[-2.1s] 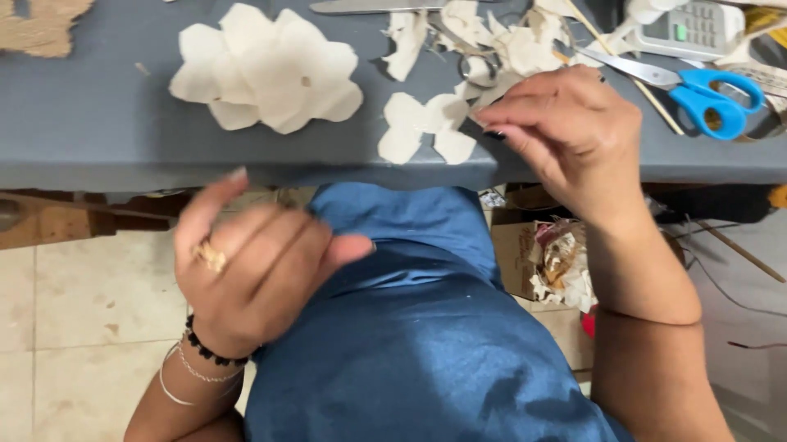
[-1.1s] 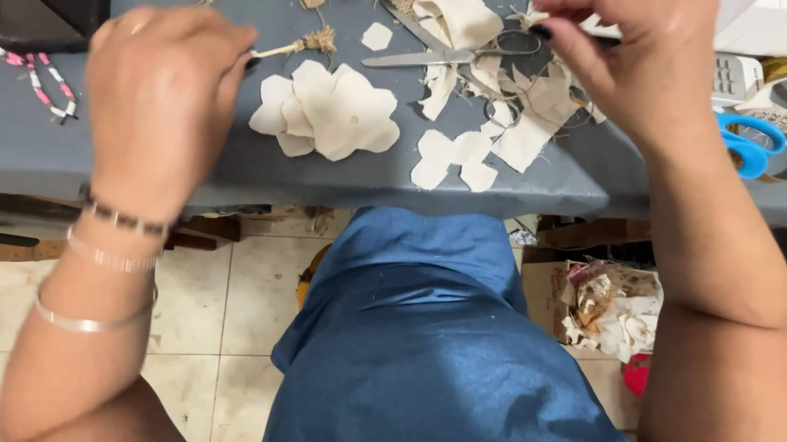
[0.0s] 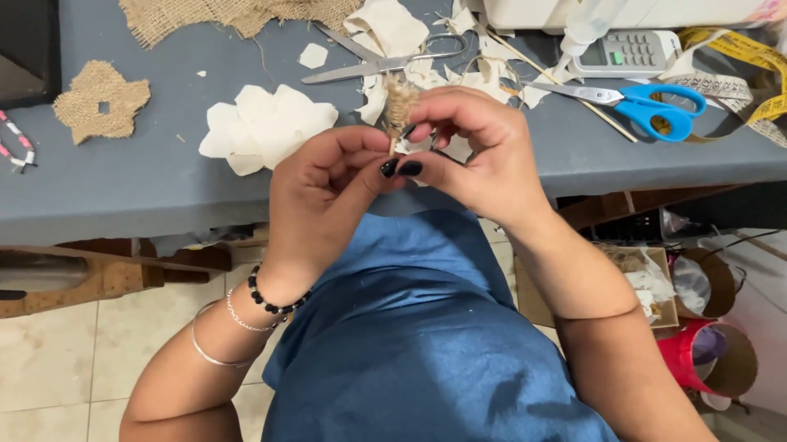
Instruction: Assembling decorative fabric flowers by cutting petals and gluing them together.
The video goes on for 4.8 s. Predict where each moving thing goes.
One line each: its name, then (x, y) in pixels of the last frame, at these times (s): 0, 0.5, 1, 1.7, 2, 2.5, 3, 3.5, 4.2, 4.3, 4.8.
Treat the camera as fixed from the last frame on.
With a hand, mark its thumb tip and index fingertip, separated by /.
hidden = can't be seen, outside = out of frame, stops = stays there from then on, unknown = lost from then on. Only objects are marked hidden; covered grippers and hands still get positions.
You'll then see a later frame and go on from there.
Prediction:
wooden stick with frayed burlap tuft: (396, 113) (441, 133) (423, 155) (382, 184) (378, 186) (378, 187) (379, 194) (378, 201) (386, 210) (391, 207) (408, 241)
small cream four-petal fabric cutout: (440, 155) (440, 155) (440, 155) (386, 185) (388, 190) (388, 186) (385, 191) (384, 196) (387, 211) (396, 209) (405, 227)
left hand: (391, 167)/(387, 147) (390, 187)/(388, 162) (363, 186)/(366, 195) (349, 221)/(354, 206) (354, 222)/(369, 208) (355, 217)/(366, 198) (368, 209)/(370, 198) (365, 211)/(369, 208) (377, 219)/(344, 212) (376, 219)/(340, 220) (368, 243)/(364, 243)
right hand: (405, 157)/(410, 120) (455, 132)/(455, 102) (433, 157)/(430, 126) (391, 187)/(388, 172) (391, 190)/(388, 173) (393, 187)/(387, 178) (393, 192)/(385, 184) (391, 197)/(384, 192) (395, 210)/(389, 196) (421, 189)/(415, 167) (414, 220)/(399, 210)

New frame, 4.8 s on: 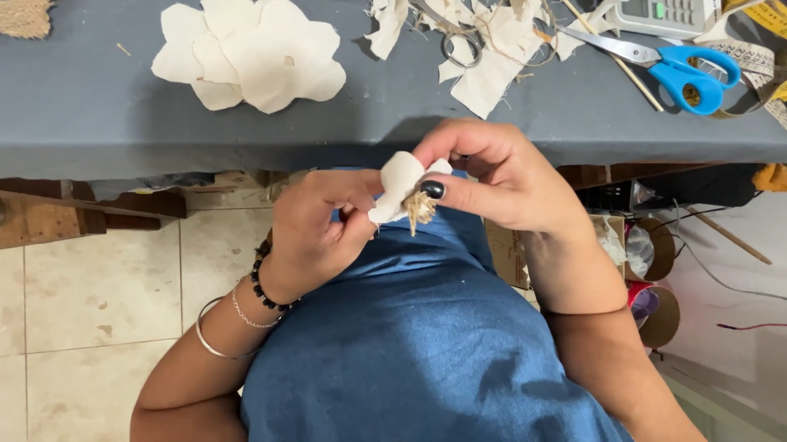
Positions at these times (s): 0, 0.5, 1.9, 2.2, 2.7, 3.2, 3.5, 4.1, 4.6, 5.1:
wooden stick with frayed burlap tuft: (417, 206) (396, 178) (402, 197) (399, 204) (398, 201) (396, 206) (406, 211) (402, 204) (398, 202) (407, 211)
small cream four-petal fabric cutout: (403, 187) (401, 177) (408, 199) (405, 206) (406, 204) (403, 212) (413, 214) (409, 204) (406, 201) (410, 211)
left hand: (364, 204)/(363, 205) (376, 189)/(348, 179) (377, 195)/(380, 177) (388, 204)/(398, 202) (386, 201)/(382, 193) (388, 200)/(381, 196) (388, 206)/(389, 201) (386, 207)/(394, 193) (381, 200)/(380, 186) (387, 208)/(384, 194)
right hand: (430, 183)/(411, 170) (431, 187)/(418, 141) (424, 200)/(428, 142) (425, 201)/(432, 149) (422, 207)/(428, 154) (407, 225)/(425, 161) (409, 218)/(429, 156) (425, 206)/(437, 147) (422, 206)/(428, 145) (412, 221)/(438, 161)

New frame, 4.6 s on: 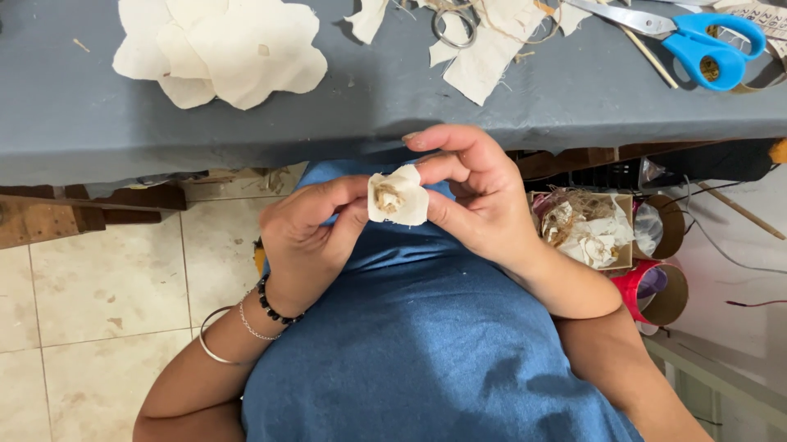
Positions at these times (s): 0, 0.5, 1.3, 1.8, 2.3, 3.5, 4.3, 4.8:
wooden stick with frayed burlap tuft: (389, 199) (399, 208) (410, 226) (409, 225) (398, 226) (351, 178) (354, 175) (355, 173)
small cream four-petal fabric cutout: (397, 198) (402, 208) (413, 229) (411, 230) (403, 230) (350, 163) stops
left hand: (372, 196)/(369, 182) (379, 204)/(374, 191) (379, 219)/(391, 205) (383, 224)/(392, 203) (378, 219)/(383, 207) (358, 194)/(363, 185) (370, 196)/(372, 177) (367, 199)/(361, 195)
right hand: (415, 203)/(419, 137) (405, 218)/(430, 154) (412, 230)/(438, 181) (410, 229)/(434, 183) (405, 230)/(425, 161) (422, 184)/(419, 154) (377, 215)/(378, 212) (374, 187)/(384, 173)

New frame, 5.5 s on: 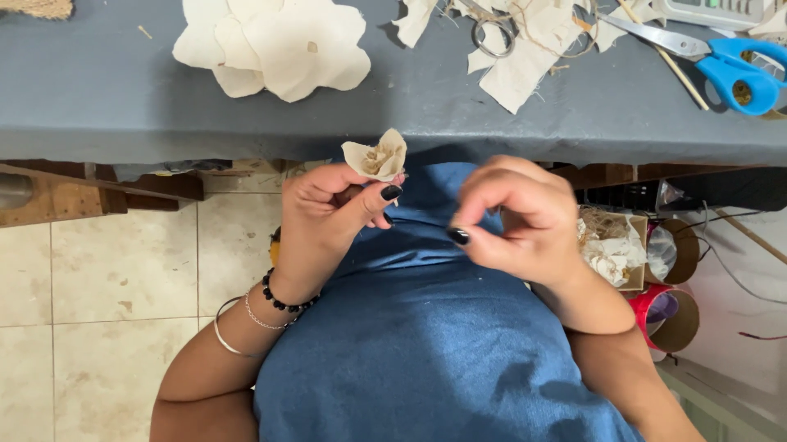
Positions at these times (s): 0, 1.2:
wooden stick with frayed burlap tuft: (376, 163) (390, 150)
small cream four-petal fabric cutout: (376, 157) (389, 145)
right hand: (444, 225)/(461, 221) (450, 174)/(452, 169)

